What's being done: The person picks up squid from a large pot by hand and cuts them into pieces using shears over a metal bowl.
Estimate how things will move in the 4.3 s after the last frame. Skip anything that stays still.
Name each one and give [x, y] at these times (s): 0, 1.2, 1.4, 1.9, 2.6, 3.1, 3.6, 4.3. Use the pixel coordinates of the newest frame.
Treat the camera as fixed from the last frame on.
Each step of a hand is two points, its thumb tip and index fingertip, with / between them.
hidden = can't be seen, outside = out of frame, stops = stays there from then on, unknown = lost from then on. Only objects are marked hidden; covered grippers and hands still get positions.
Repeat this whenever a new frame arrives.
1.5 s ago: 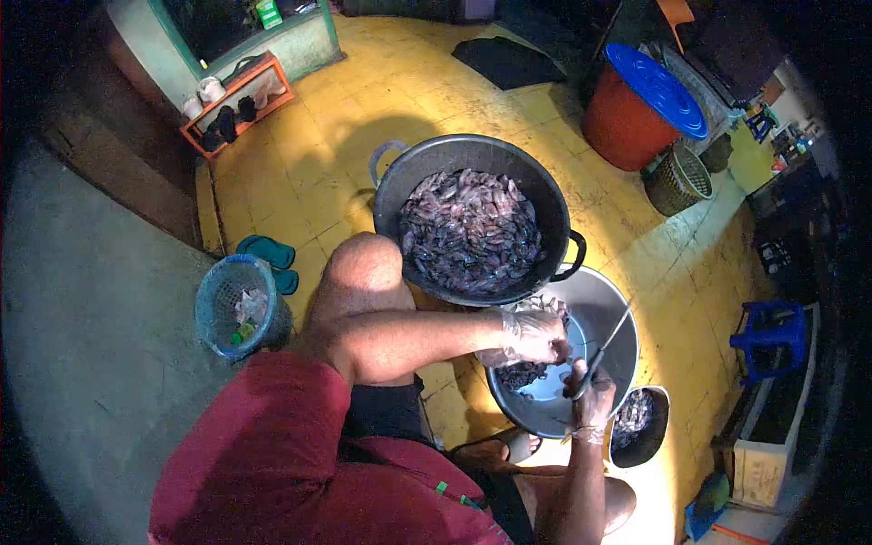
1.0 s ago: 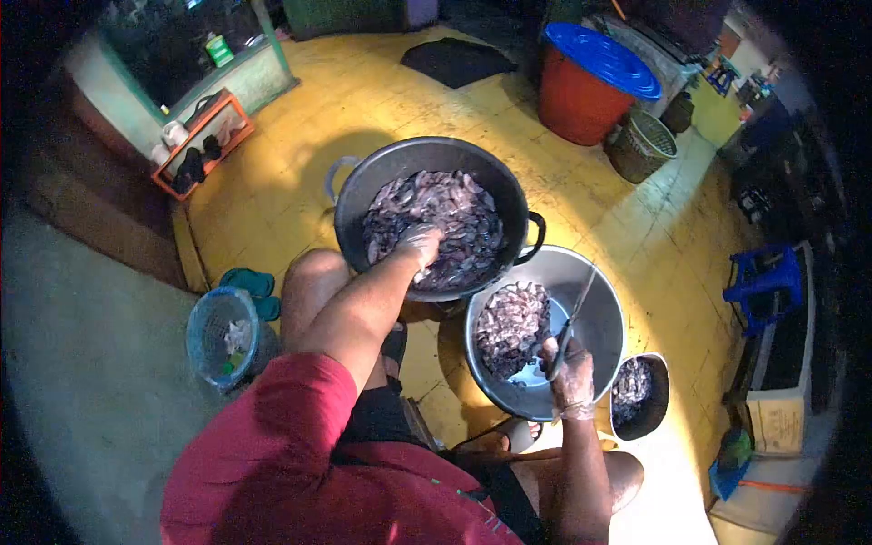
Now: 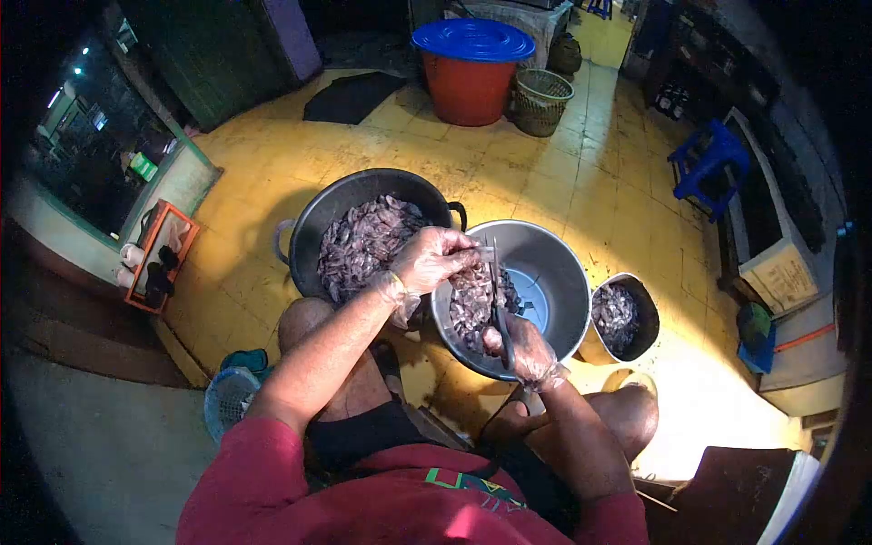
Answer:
metal shears: [499, 305] [505, 304] [497, 306] [500, 323] [531, 282] [512, 285] [494, 299] [510, 288]
small raw squid: hidden hidden hidden hidden hidden [424, 227] [484, 256] [484, 245]
left hand: [478, 256]/[482, 256] [486, 258]/[480, 254] [479, 264]/[472, 261] [479, 288]/[468, 279] [394, 253]/[399, 246] [419, 229]/[420, 234] [482, 256]/[482, 257] [482, 251]/[478, 250]
right hand: [484, 336]/[488, 332] [487, 338]/[494, 338] [483, 336]/[495, 337] [483, 349]/[498, 349] [508, 302]/[516, 302] [498, 310]/[509, 308] [482, 323]/[490, 324] [491, 318]/[501, 319]

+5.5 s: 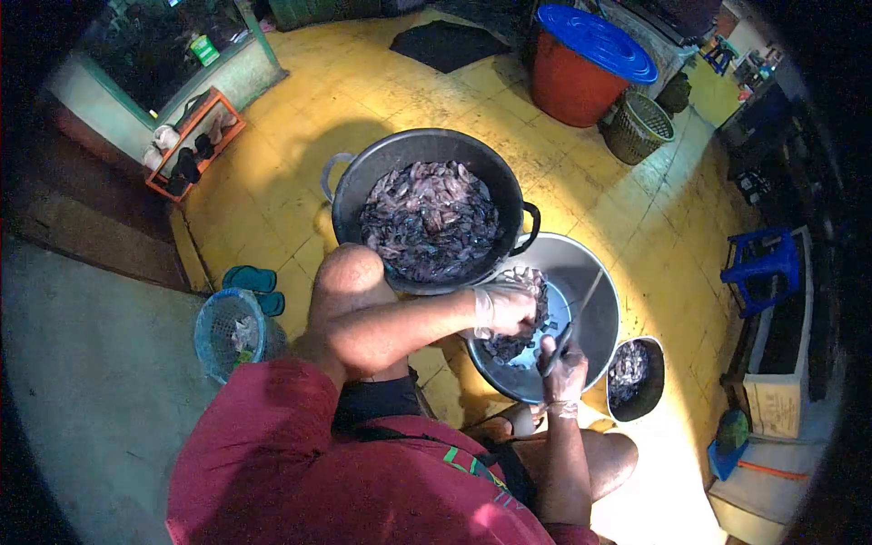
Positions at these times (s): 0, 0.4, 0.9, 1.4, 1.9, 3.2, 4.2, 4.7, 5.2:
metal shears: [571, 326] [578, 328] [566, 325] [542, 325] [539, 328] [543, 332] [562, 324] [556, 322] [544, 332]
small raw squid: hidden hidden hidden [547, 266] [550, 283] [550, 293] hidden hidden hidden
small raw squid: hidden hidden hidden hidden hidden hidden hidden [487, 206] [550, 291]
left hand: [527, 329]/[526, 325] [517, 257]/[514, 253] [436, 233]/[439, 230] [545, 266]/[545, 254] [542, 283]/[537, 274] [544, 300]/[539, 295] [442, 231]/[438, 225] [486, 210]/[483, 205] [541, 295]/[542, 294]
right hand: [543, 337]/[549, 351] [552, 336]/[555, 342] [539, 341]/[550, 344] [521, 353]/[523, 345] [515, 355]/[522, 346] [516, 352]/[525, 352] [537, 343]/[548, 344] [530, 350]/[542, 348] [523, 355]/[525, 347]

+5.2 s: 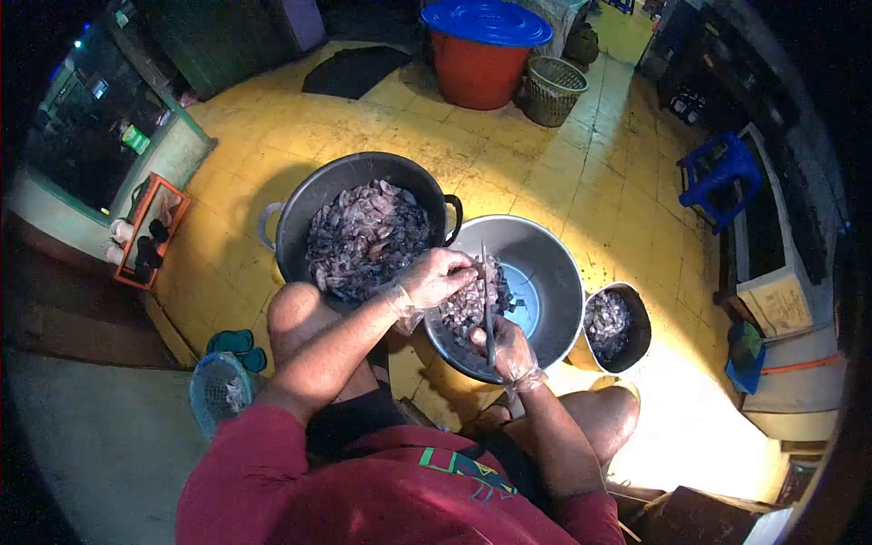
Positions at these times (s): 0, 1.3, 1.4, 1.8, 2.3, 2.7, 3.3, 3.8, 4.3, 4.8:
metal shears: [488, 309] [500, 306] [490, 308] [487, 313] [516, 297] [515, 298] [505, 301] [500, 302] stops
small raw squid: [481, 268] [478, 257] [480, 260] [482, 262] [482, 298] hidden hidden hidden hidden hidden
left hand: [472, 275]/[475, 274] [472, 261]/[469, 255] [471, 262]/[468, 257] [475, 269]/[470, 266] [478, 308]/[488, 300] [391, 242]/[390, 239] [386, 257]/[388, 243] [392, 261]/[396, 250] [402, 264]/[405, 263] [385, 272]/[388, 263]
right hand: [470, 336]/[477, 329] [477, 328]/[485, 329] [473, 333]/[480, 326] [468, 336]/[488, 341] [493, 315]/[502, 327] [493, 317]/[503, 320] [486, 324]/[499, 324] stops

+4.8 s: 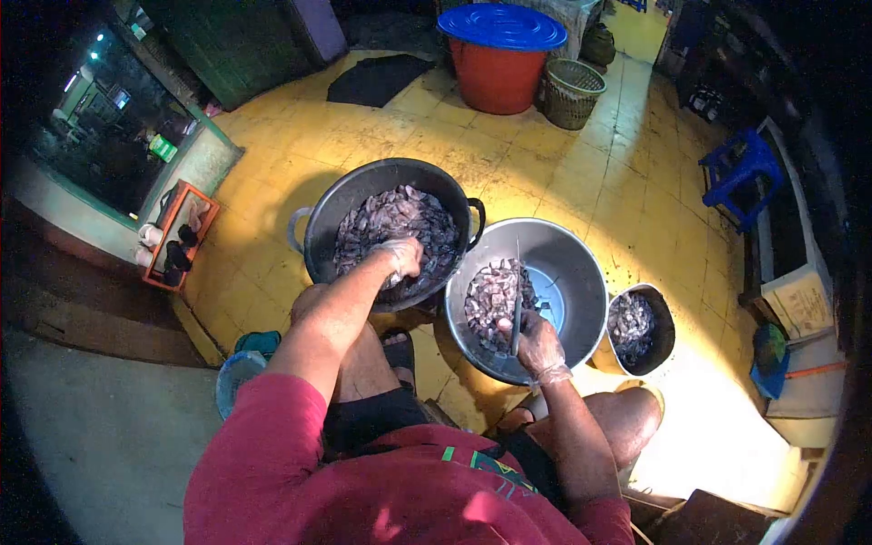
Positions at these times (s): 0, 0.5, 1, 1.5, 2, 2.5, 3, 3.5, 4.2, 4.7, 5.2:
metal shears: [518, 302] [507, 311] [511, 305] [528, 299] [511, 307] [516, 305] [509, 309] [523, 310] [539, 297] [522, 302] [517, 304]
left hand: [411, 275]/[413, 266] [488, 267]/[485, 255] [489, 262]/[492, 252] [494, 262]/[496, 252] [498, 265]/[494, 257] [501, 271]/[498, 267] [497, 266]/[493, 262] [503, 281]/[501, 277] [399, 266]/[405, 257] [417, 244]/[416, 245] [411, 256]/[418, 248]
right hand: [501, 326]/[516, 322] [489, 337]/[501, 327] [493, 333]/[503, 333] [505, 325]/[511, 331] [491, 335]/[502, 334] [494, 332]/[507, 337] [491, 334]/[502, 334] [506, 329]/[520, 341] [515, 319]/[525, 321] [501, 328]/[516, 330] [501, 329]/[511, 331]

